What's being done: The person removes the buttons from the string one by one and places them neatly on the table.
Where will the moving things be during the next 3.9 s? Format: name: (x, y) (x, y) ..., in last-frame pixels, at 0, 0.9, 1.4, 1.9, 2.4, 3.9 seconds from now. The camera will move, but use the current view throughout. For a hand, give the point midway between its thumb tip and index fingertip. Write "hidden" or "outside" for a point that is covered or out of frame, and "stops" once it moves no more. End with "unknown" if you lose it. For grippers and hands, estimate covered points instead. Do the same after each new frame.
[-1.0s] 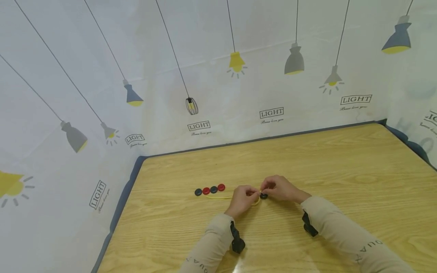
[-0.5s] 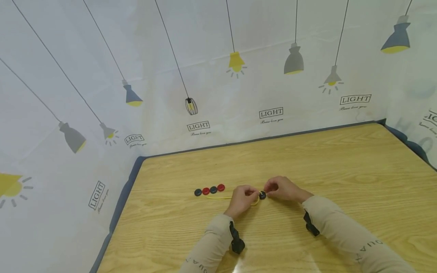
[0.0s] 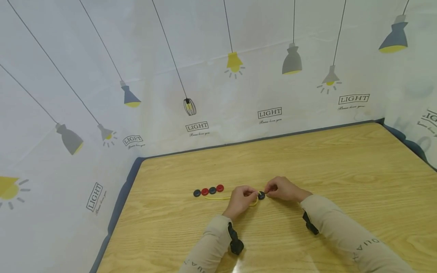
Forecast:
yellow string: (253, 204) (252, 205) (251, 204) (249, 204) (249, 204) (230, 200)
right hand: (264, 191) (267, 191) (264, 192) (264, 191) (262, 186) (257, 183)

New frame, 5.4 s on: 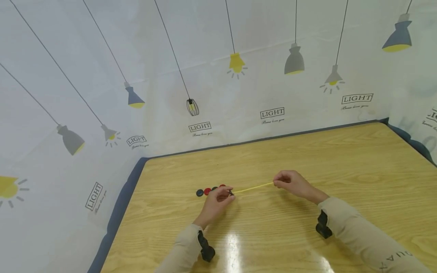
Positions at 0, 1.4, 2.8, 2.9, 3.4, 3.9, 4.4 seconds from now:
dark navy button: (231, 193) (200, 199) (191, 193) stops
left hand: (233, 189) (205, 195) (195, 191) stops
right hand: (271, 180) (285, 186) stops

